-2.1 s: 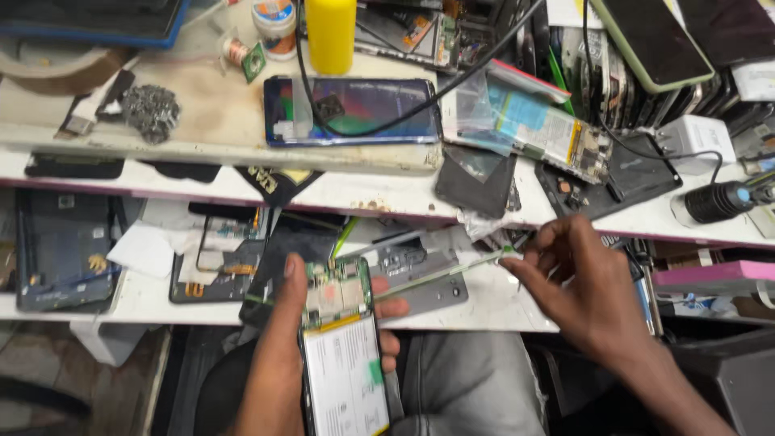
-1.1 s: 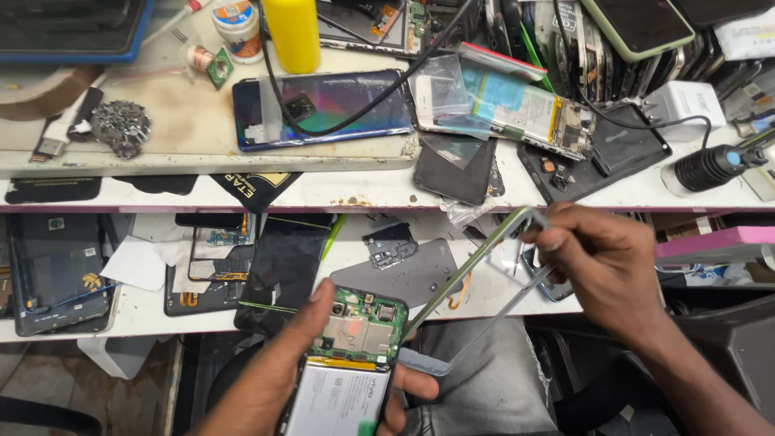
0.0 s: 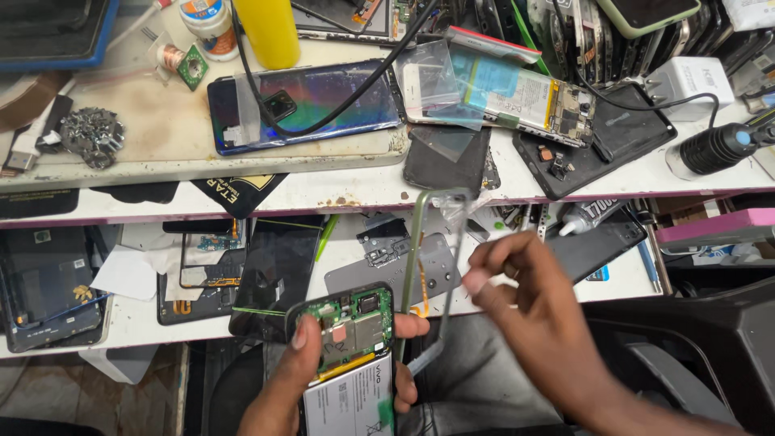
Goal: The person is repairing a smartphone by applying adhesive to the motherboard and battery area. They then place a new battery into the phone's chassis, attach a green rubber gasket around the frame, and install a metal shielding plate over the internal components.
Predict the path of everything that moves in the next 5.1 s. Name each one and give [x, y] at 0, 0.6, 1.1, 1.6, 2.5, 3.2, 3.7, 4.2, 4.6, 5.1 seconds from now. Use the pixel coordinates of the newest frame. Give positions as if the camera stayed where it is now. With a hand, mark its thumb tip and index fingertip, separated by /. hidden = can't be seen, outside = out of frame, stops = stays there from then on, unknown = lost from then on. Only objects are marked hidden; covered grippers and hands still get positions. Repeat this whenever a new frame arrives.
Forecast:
opened smartphone with exposed battery: [348, 375] [395, 392] [390, 394] [346, 375] [356, 381] [383, 361] [375, 365] [364, 347] [358, 358] [329, 355]
green phone frame: [432, 285] [444, 283] [448, 289] [470, 252] [423, 335] [407, 345] [409, 311] [428, 330] [472, 303] [452, 301]
left hand: [298, 321]/[405, 330] [364, 369]/[411, 356] [348, 382]/[394, 359] [281, 321]/[394, 321] [264, 313]/[383, 303] [299, 326]/[396, 297] [297, 334]/[402, 297] [289, 325]/[377, 283] [263, 321]/[373, 283] [211, 297]/[353, 276]
right hand: [468, 287]/[483, 262] [438, 339]/[432, 298] [447, 341]/[430, 308] [469, 324]/[456, 299] [430, 372]/[425, 356] [400, 392]/[403, 366] [398, 371]/[405, 339] [395, 366]/[393, 312] [431, 347]/[429, 308] [572, 301]/[556, 279]

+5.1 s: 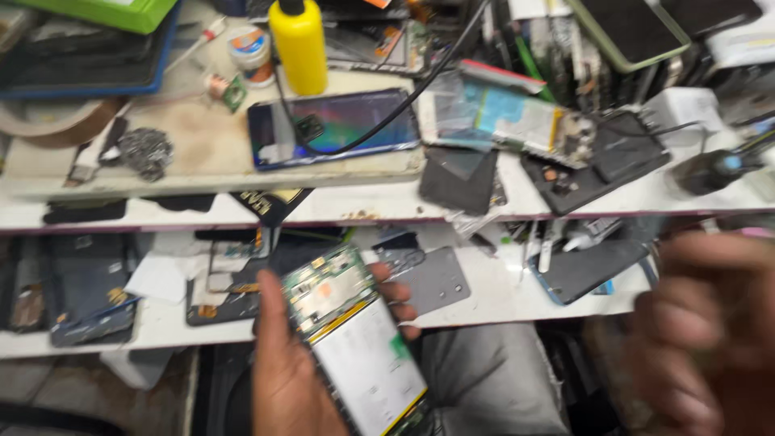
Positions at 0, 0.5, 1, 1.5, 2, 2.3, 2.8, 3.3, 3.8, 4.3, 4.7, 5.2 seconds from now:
opened smartphone with exposed battery: [355, 342] [393, 353] [410, 369] [403, 356] [410, 367] [406, 369] [408, 341] [410, 357] [406, 338] stops
green phone frame: [468, 301] [451, 298] [433, 309] [426, 304] [439, 304] [430, 306] [430, 326] [416, 342] [404, 354] [409, 355] stops
left hand: [256, 282]/[379, 273] [318, 297]/[411, 284] [352, 306]/[431, 295] [364, 297]/[420, 289] [386, 306]/[406, 293] [392, 311]/[415, 285] [376, 329]/[439, 295] [343, 313]/[426, 297] [340, 314]/[414, 302] [350, 321]/[410, 298] [359, 320]/[406, 298] [359, 323]/[408, 292]
right hand: [582, 307]/[568, 286] [437, 355]/[440, 332] [429, 368]/[424, 354] [432, 375]/[420, 346] [432, 379]/[424, 331] [439, 381]/[423, 335] [456, 351]/[429, 358] [440, 347]/[423, 347] [419, 371]/[411, 377] [417, 368]/[412, 378] [414, 366]/[410, 384] [417, 368]/[407, 387]

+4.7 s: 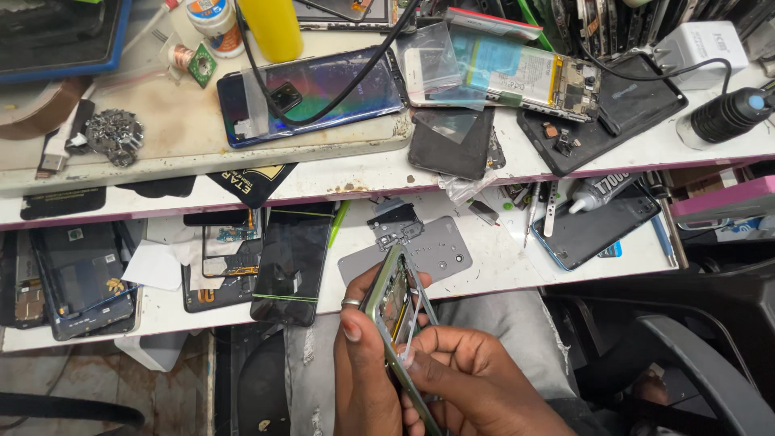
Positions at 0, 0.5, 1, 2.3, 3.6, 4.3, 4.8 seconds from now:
opened smartphone with exposed battery: [394, 325] [397, 324] [395, 325] [395, 323] [354, 349] [352, 342] [362, 367]
green phone frame: [402, 342] [402, 341] [402, 340] [407, 335] [356, 345] [354, 339] [361, 365]
metal shielding plate: [395, 225] [395, 225] [395, 225] [395, 225] [400, 227] [417, 261] [453, 257]
left hand: [337, 313]/[396, 280] [338, 316]/[397, 274] [335, 314]/[391, 276] [324, 289]/[423, 289] [243, 292]/[384, 278] [240, 286]/[378, 277] [249, 303]/[406, 294]
right hand: [407, 352]/[404, 370] [409, 353]/[401, 373] [406, 351]/[402, 373] [417, 362]/[402, 372] [394, 240]/[426, 224] [414, 237]/[420, 232] [491, 242]/[476, 235]

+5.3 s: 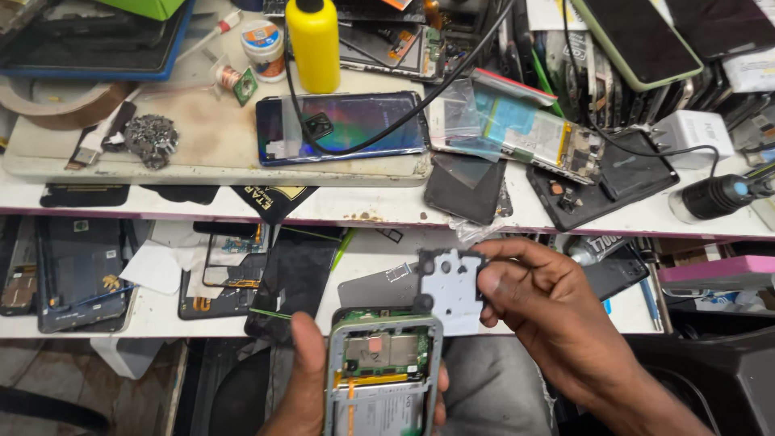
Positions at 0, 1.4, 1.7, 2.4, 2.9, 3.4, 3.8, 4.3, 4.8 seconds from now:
opened smartphone with exposed battery: [380, 390] [398, 393] [398, 393] [401, 397] [404, 398] [404, 396] [406, 397] [413, 398] [409, 391]
green phone frame: [383, 388] [400, 384] [400, 384] [404, 387] [407, 390] [406, 391] [416, 404] [439, 409] [430, 401]
metal shielding plate: [452, 291] [405, 337] [402, 341] [404, 345] [403, 349] [406, 348] [415, 358] [418, 352] [414, 349]
left hand: [290, 319]/[426, 334] [310, 297]/[444, 319] [318, 294]/[440, 313] [329, 294]/[444, 332] [332, 299]/[421, 297] [394, 330]/[432, 311] [407, 346]/[442, 331] [429, 360]/[448, 349] [422, 376]/[429, 349]
right hand: [492, 278]/[473, 259] [463, 321]/[449, 297] [462, 328]/[447, 296] [462, 331]/[445, 298] outside/[415, 357] outside/[407, 359] [472, 326]/[449, 305] [455, 352]/[443, 331] [455, 365]/[436, 336]

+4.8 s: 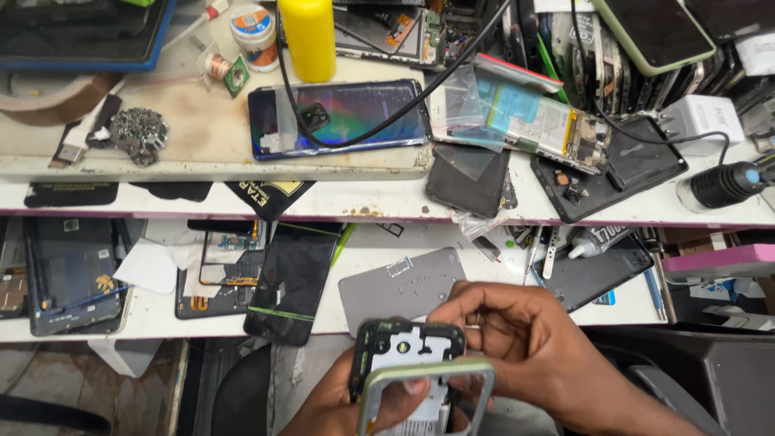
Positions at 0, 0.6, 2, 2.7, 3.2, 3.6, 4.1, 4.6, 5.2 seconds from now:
opened smartphone with exposed battery: [404, 394] [403, 390] [419, 400] [359, 362] [358, 369] [354, 381] [367, 383] [352, 366] [349, 364]
green phone frame: [426, 402] [429, 409] [506, 425] [419, 371] [391, 373] [390, 368] [374, 376] [353, 364] [350, 363]
metal shielding plate: [409, 351] [411, 365] [422, 384] [352, 307] [346, 306] [352, 328] [362, 326] [329, 306] [328, 298]
left hand: [418, 378]/[425, 348] [433, 385]/[436, 361] [448, 396]/[443, 382] [361, 330]/[394, 325] [353, 312]/[404, 313] [309, 294]/[391, 297] [307, 288]/[403, 303] [251, 277]/[378, 276] [245, 271]/[371, 269]
right hand: [452, 368]/[433, 336] [465, 364]/[446, 350] [455, 374]/[463, 369] [467, 361]/[424, 336] [445, 372]/[420, 361] [438, 351]/[441, 313] [430, 344]/[437, 305] outside/[411, 413] outside

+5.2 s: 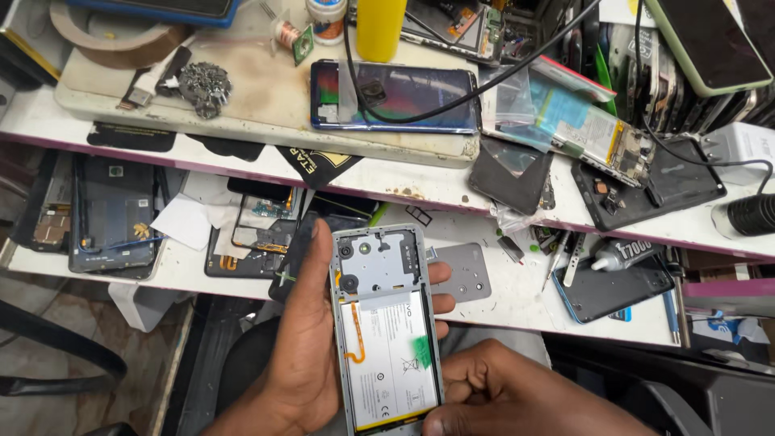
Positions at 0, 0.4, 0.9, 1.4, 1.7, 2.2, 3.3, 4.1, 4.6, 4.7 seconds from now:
opened smartphone with exposed battery: [386, 331] [384, 328] [385, 321] [405, 329] [410, 330] [421, 324] [419, 292] [421, 295] stops
green phone frame: [387, 329] [386, 327] [385, 320] [408, 329] [414, 331] [425, 324] [422, 289] [425, 292] stops
metal shielding plate: [378, 263] [378, 262] [379, 257] [372, 274] [357, 296] [345, 305] [364, 244] [370, 245] [368, 252] [369, 252]
left hand: [308, 224]/[418, 244] [304, 227]/[417, 238] [344, 229]/[405, 246] [345, 241]/[375, 249] [342, 245]/[362, 255] [320, 243]/[335, 248] [379, 303]/[357, 197] [367, 313]/[364, 209] [374, 322]/[360, 219] [376, 321]/[362, 218]
right hand: [432, 420]/[437, 418] [446, 421]/[439, 401] [437, 414]/[449, 418] [475, 411]/[464, 398] [500, 336]/[502, 354] [511, 330]/[510, 311] [505, 378]/[467, 278] [509, 375]/[469, 273] [489, 398]/[466, 288] [480, 404]/[468, 291]

